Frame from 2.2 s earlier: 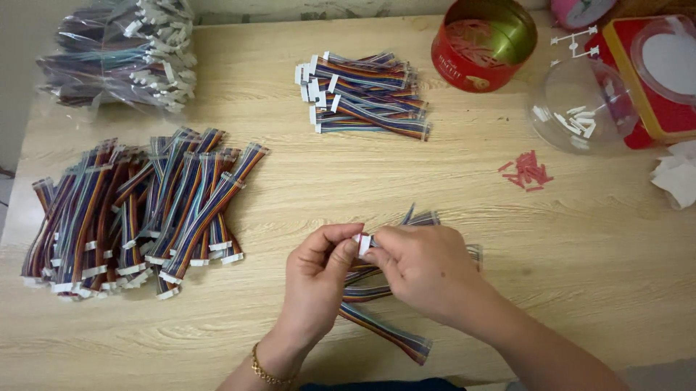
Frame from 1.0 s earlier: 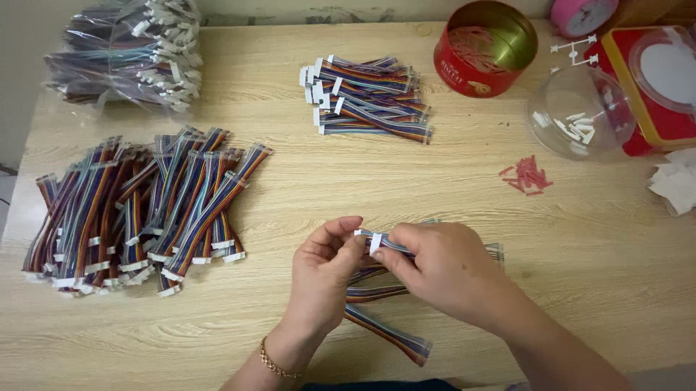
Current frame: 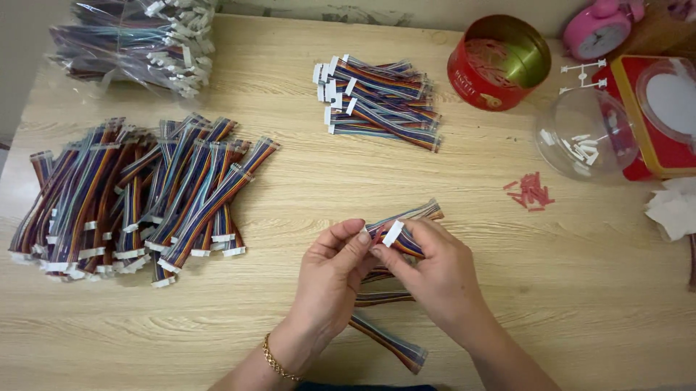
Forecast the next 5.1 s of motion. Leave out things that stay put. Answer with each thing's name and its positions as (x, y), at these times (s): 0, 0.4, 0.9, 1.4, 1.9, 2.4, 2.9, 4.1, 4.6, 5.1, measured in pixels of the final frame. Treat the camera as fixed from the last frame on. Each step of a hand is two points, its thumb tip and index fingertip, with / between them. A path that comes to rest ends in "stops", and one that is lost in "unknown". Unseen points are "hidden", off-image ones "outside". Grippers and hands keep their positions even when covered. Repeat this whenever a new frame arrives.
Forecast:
rainbow ribbon cable with white connector: (402, 219) (406, 222) (405, 219) (406, 218) (422, 210) (436, 221) (456, 228) (458, 237) (456, 257) (456, 246)
rainbow ribbon cable with white connector: (415, 247) (412, 253) (492, 255) (489, 254) (517, 262) (405, 254) (411, 257) (406, 261) (397, 273) (405, 268)
left hand: (360, 236)/(361, 227) (364, 238)/(364, 229) (342, 223)/(340, 207) (340, 220)/(334, 206) (348, 214)/(339, 197) (358, 228)/(350, 207) (359, 232)/(357, 207) (368, 242)/(362, 208) (373, 243)/(370, 218) (374, 242)/(366, 216)
right hand: (376, 250)/(386, 230) (380, 258)/(384, 235) (478, 211)/(474, 210) (473, 213)/(469, 218) (494, 227)/(519, 201) (370, 253)/(366, 207) (383, 265)/(376, 220) (398, 271)/(377, 226) (399, 275)/(371, 233) (391, 275)/(378, 230)

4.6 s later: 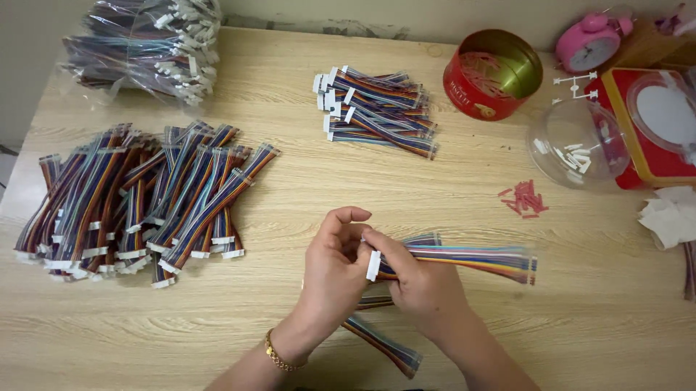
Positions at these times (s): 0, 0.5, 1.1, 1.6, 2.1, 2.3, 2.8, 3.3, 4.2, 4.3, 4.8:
rainbow ribbon cable with white connector: (450, 255) (450, 245) (460, 241) (461, 255) (459, 258) (458, 257) (457, 255) (453, 256) (455, 251) (453, 248) (431, 233)
rainbow ribbon cable with white connector: (394, 270) (401, 266) (413, 268) (403, 274) (403, 277) (400, 273) (407, 275) (400, 274) (417, 271) (416, 270) (424, 278)
left hand: (371, 242)/(368, 217) (372, 240)/(364, 216) (367, 242)/(364, 218) (371, 247)/(366, 217) (373, 251)/(367, 221) (374, 246)/(368, 219) (374, 253)/(367, 226) (375, 246)/(369, 226) (370, 252)/(367, 227) (366, 248)/(365, 229) (353, 239)/(356, 227)
right hand: (396, 274)/(369, 231) (388, 273)/(376, 229) (393, 275)/(381, 236) (401, 284)/(381, 237) (389, 282)/(376, 239) (390, 280)/(376, 238) (391, 281)/(379, 239) (390, 277)/(376, 239) (380, 273)/(381, 242) (377, 270)/(379, 239) (399, 278)/(400, 273)

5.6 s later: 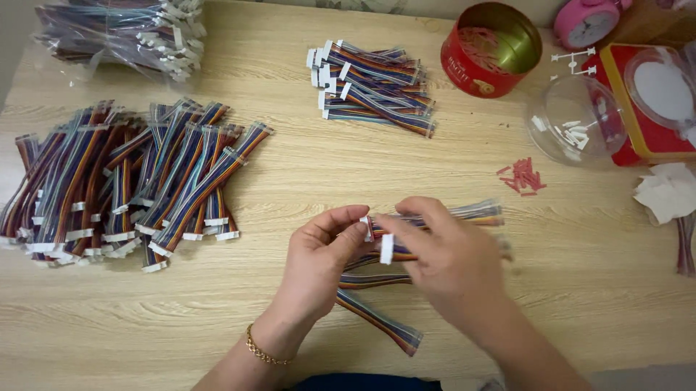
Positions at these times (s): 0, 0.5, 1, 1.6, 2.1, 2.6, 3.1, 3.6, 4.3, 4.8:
rainbow ribbon cable with white connector: (433, 218) (421, 225) (422, 225) (419, 180) (453, 198) (462, 204) (447, 198) (446, 192) (449, 195) (457, 206)
rainbow ribbon cable with white connector: (444, 251) (520, 237) (522, 251) (483, 281) (408, 253) (422, 256) (404, 260) (407, 268) (417, 251) (417, 245)
left hand: (361, 225)/(366, 212) (342, 216)/(350, 201) (344, 212)/(352, 210) (338, 198)/(349, 199) (358, 220)/(369, 214) (364, 228)/(374, 220) (352, 218)/(367, 213) (351, 218)/(365, 216) (353, 222)/(365, 212) (361, 227)/(374, 221)
right hand: (408, 255)/(382, 215) (479, 239)/(480, 231) (484, 235)/(485, 247) (453, 261)/(463, 232) (382, 245)/(373, 214) (387, 236)/(384, 221) (392, 255)/(370, 216) (385, 246)/(381, 225) (384, 240)/(392, 232) (382, 235)/(387, 226)

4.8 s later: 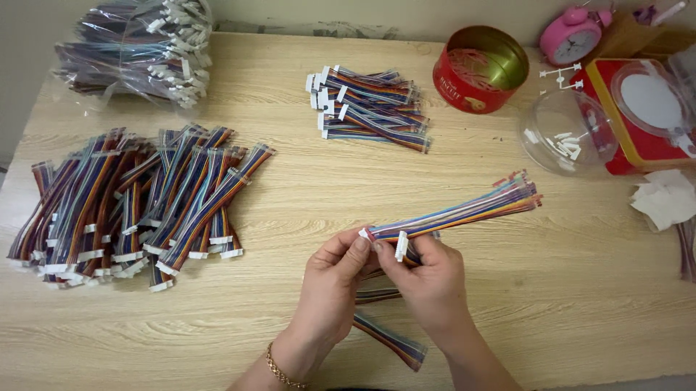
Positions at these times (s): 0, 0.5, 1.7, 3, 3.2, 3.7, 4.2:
rainbow ribbon cable with white connector: (450, 216) (450, 216) (442, 225) (429, 207) (425, 212) (445, 241) (448, 248)
rainbow ribbon cable with white connector: (414, 255) (412, 256) (407, 276) (474, 327) (482, 328) (496, 254) (480, 250)
left hand: (360, 239)/(373, 233) (365, 246)/(374, 240) (369, 247)/(379, 241) (358, 234)/(367, 239) (355, 233)/(365, 237) (366, 250)/(381, 251) (370, 255)/(384, 255)
right hand: (380, 246)/(385, 238) (381, 249)/(385, 246) (383, 250)/(378, 247) (430, 318)/(440, 268) (450, 353)/(450, 282) (390, 279)/(377, 238) (385, 275)/(381, 251)

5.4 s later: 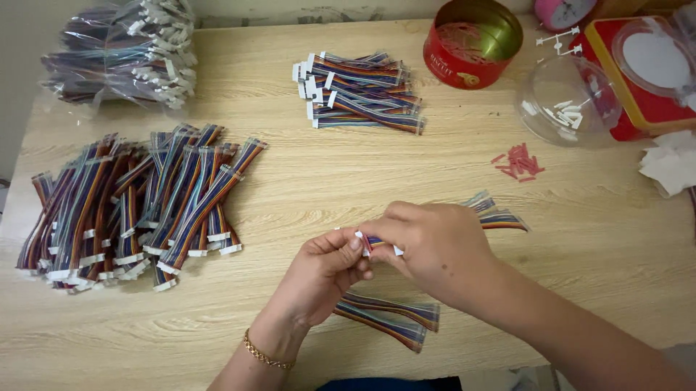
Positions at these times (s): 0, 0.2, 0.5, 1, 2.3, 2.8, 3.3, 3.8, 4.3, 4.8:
rainbow ribbon cable with white connector: (444, 224) (444, 223) (441, 227) (417, 220) (418, 217) (407, 221) (412, 236) (411, 229) (374, 248) (374, 248)
rainbow ribbon cable with white connector: (451, 229) (449, 227) (445, 228) (440, 223) (448, 224) (443, 233) (443, 240) (439, 234) (474, 214) (550, 188)
rainbow ribbon cable with white connector: (376, 114) (376, 114) (376, 114) (376, 114) (376, 114) (376, 114) (376, 114) (376, 114) (376, 114) (365, 105)
left hand: (356, 239)/(371, 237) (358, 238)/(374, 235) (359, 234)/(377, 236) (349, 226)/(361, 228) (357, 234)/(370, 237) (360, 240)/(373, 243) (366, 249)/(378, 243) (357, 242)/(370, 236) (326, 209)/(318, 196) (332, 103)/(329, 97)
right hand: (371, 258)/(359, 230) (374, 255)/(362, 232) (372, 256)/(361, 229) (404, 253)/(391, 211) (376, 236)/(400, 241) (376, 246)/(393, 251) (380, 252)/(391, 250) (373, 245)/(388, 246) (442, 225)/(449, 209) (526, 178)/(534, 175)

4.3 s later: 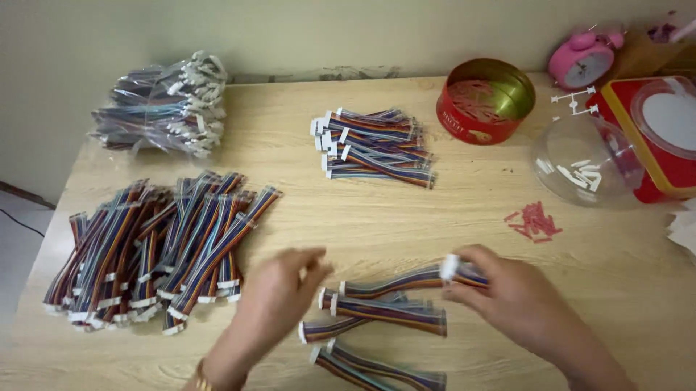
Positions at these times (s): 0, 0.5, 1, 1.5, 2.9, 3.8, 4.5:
rainbow ribbon cable with white connector: (478, 279) (560, 249) (535, 229) (526, 214) (528, 218) (410, 316) (402, 298)
rainbow ribbon cable with white connector: (387, 168) (371, 161) (359, 231) (360, 262) (386, 272) (392, 257) (394, 264)
left hand: (328, 269)/(321, 253) (339, 159)/(337, 153) (323, 240)/(317, 223) (328, 277)/(317, 266) (343, 270)/(347, 258) (335, 264)/(343, 254) (344, 271)/(346, 253)
right hand: (445, 291)/(453, 271) (534, 238)/(543, 235) (496, 214)/(504, 208) (491, 209)/(512, 201) (503, 215)/(507, 206) (372, 287)/(364, 275) (381, 289)/(352, 241)

